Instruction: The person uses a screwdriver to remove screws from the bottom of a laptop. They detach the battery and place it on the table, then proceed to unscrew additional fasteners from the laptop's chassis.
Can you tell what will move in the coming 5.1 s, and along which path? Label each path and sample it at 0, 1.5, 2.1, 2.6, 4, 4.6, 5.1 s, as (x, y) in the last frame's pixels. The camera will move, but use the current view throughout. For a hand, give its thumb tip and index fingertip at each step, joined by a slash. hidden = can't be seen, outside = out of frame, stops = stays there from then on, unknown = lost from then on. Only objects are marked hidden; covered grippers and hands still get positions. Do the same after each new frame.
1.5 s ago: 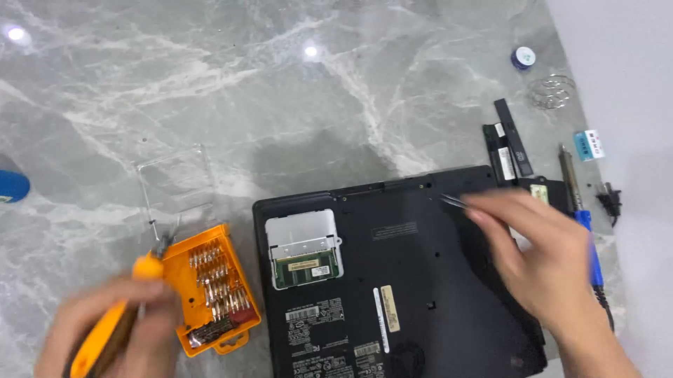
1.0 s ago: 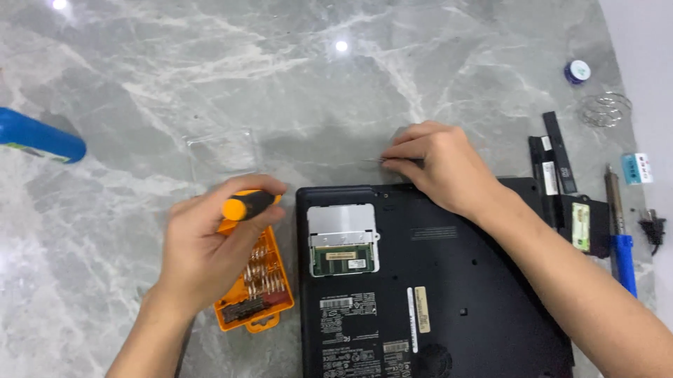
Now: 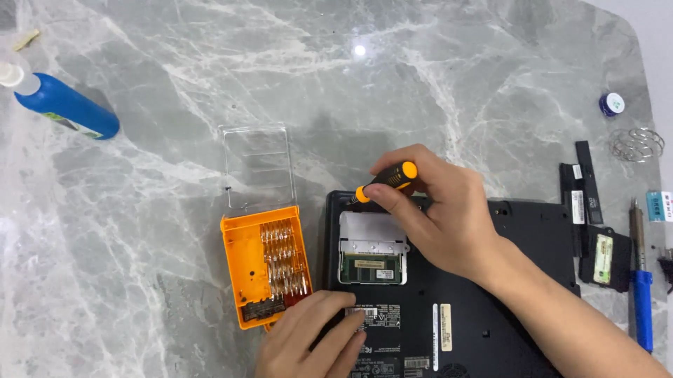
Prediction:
orange and black screwdriver: (383, 183) hidden (354, 193) (349, 193) (354, 194) (346, 197) (338, 200)
left hand: (361, 330)/(361, 317) (357, 321)/(360, 315) (355, 318)/(359, 316) (358, 318)/(360, 314) (358, 319)/(360, 317) (362, 325)/(361, 318) (320, 275)/(324, 261)
right hand: (371, 190)/(376, 173) (347, 204)/(336, 189) (339, 180)/(386, 175) (353, 196)/(349, 186) (329, 189)/(345, 113) (338, 191)/(354, 203) (340, 205)/(325, 178)

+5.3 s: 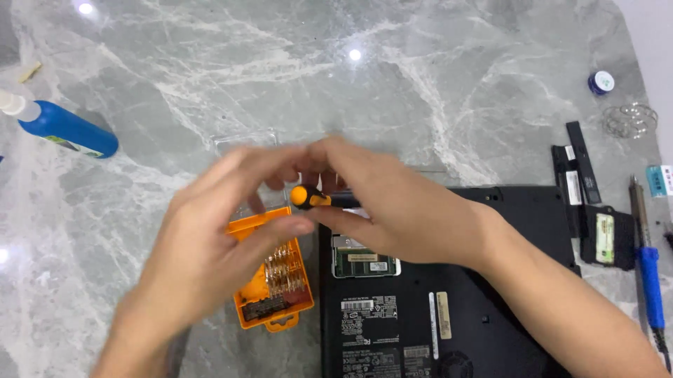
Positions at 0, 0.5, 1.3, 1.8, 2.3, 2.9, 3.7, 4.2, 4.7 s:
orange and black screwdriver: (311, 197) (327, 178) (343, 173) (329, 184) (344, 180) (346, 164) (345, 182) stops
left hand: (309, 225)/(305, 150) (353, 166)/(316, 182) (382, 181)/(308, 184) (358, 194)/(324, 198) (357, 200)/(355, 187) (350, 193)/(352, 150) (359, 197)/(369, 170) (358, 198)/(369, 167) (376, 209)/(374, 175)
right hand: (308, 216)/(288, 179) (350, 197)/(344, 179) (338, 207)/(328, 185) (332, 215)/(318, 190) (339, 201)/(326, 203) (344, 196)/(332, 158) (348, 196)/(337, 152) (347, 195)/(345, 134) (346, 197)/(340, 133)

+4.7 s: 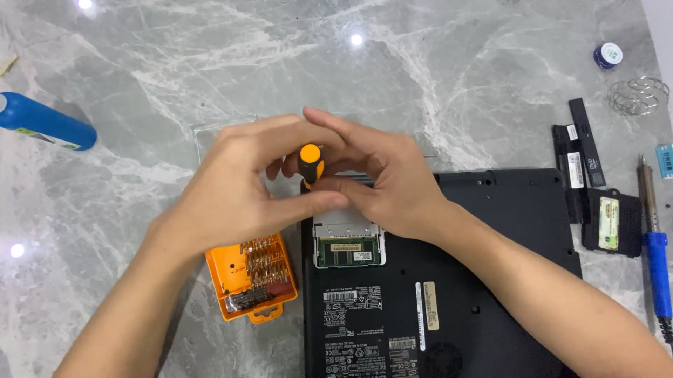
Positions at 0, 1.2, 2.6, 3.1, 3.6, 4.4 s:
orange and black screwdriver: (310, 165) (278, 149) (164, 333) (162, 332) (138, 339) (274, 339)
black laptop: (439, 280) (439, 280) (439, 280) (439, 280) (439, 280) (421, 278)
left hand: (346, 196)/(344, 158) (315, 168)/(281, 159) (174, 325)/(164, 315) (168, 321)/(161, 311) (132, 336)/(130, 315) (285, 345)/(281, 362)
right hand: (319, 184)/(307, 114) (411, 146)/(403, 127) (238, 348)/(231, 313) (256, 312)/(261, 328) (293, 311)/(304, 320) (571, 315)/(589, 289)

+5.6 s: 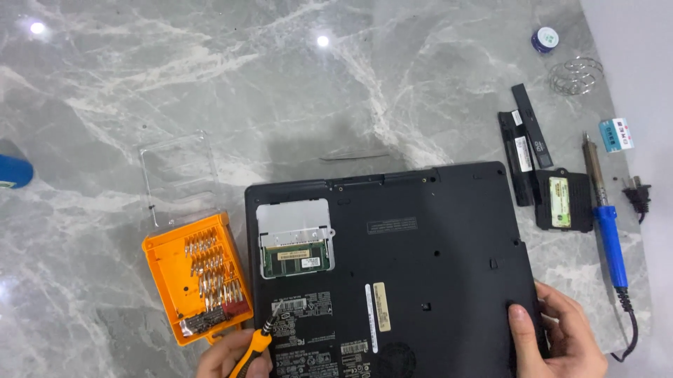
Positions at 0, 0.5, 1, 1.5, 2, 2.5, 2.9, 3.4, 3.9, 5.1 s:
orange and black screwdriver: (256, 347) (266, 328) (279, 304) (491, 188) (493, 186) (513, 216) (516, 197) (516, 196) (515, 192) (505, 254)
black laptop: (387, 281) (384, 282) (380, 273) (396, 270) stops
right hand: (517, 305)/(531, 287) (517, 299)/(529, 284) (522, 272)/(519, 248) (535, 256)/(532, 220) (516, 260)/(534, 224) (514, 265)/(561, 225) (514, 266)/(550, 223) (511, 266)/(556, 219) stops

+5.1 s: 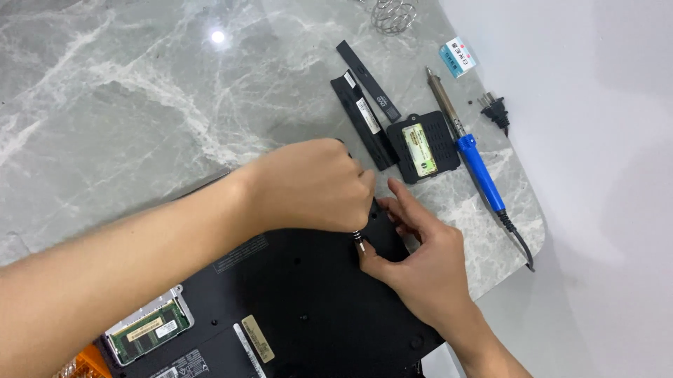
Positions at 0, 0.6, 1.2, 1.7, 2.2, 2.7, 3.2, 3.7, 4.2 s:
orange and black screwdriver: (357, 235) (359, 226) (357, 223) (322, 291) (325, 322) (322, 319) (286, 296) (252, 259) (308, 301)
black laptop: (260, 297) (260, 297) (260, 297) (260, 297) (260, 297) (260, 297) (240, 284) (214, 251) (213, 251)
left hand: (336, 174)/(318, 204) (349, 178)/(341, 196) (352, 175)/(347, 190) (345, 242)/(352, 237) (341, 267)/(350, 252) (344, 270)/(354, 247) (309, 261)/(335, 238) (285, 234)/(307, 223) (313, 268)/(317, 242)
right hand: (364, 249)/(392, 178) (364, 246)/(395, 177) (364, 247)/(393, 179) (361, 245)/(384, 184) (365, 240)/(368, 183) (354, 206)/(346, 205) (341, 224)/(341, 201) (356, 242)/(308, 154) (362, 239)/(309, 186)

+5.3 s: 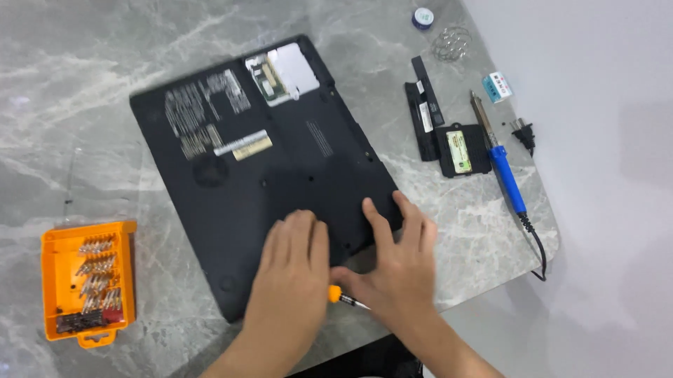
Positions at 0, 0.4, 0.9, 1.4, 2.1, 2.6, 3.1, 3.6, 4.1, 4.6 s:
orange and black screwdriver: (335, 294) (321, 284) (325, 287) (326, 286) (326, 285) (321, 289) outside outside outside (117, 372)
black laptop: (271, 173) (263, 160) (260, 166) stops
black laptop battery: hidden hidden hidden hidden (368, 242) (411, 327) (423, 339) (229, 359) (232, 331) (104, 251)
left hand: (327, 258)/(321, 226) (325, 254)/(310, 224) (327, 259)/(306, 230) (327, 256)/(305, 231) (329, 254)/(309, 228) (322, 263)/(308, 231) outside/(316, 316) outside/(214, 355) outside/(264, 371) (79, 343)/(148, 281)
right hand: (325, 271)/(368, 204) (352, 255)/(378, 210) (330, 255)/(345, 231) (328, 254)/(345, 234) (364, 268)/(368, 256) outside/(444, 370) (513, 303)/(490, 272) (309, 292)/(283, 242) (292, 268)/(200, 218) (96, 212)/(101, 166)

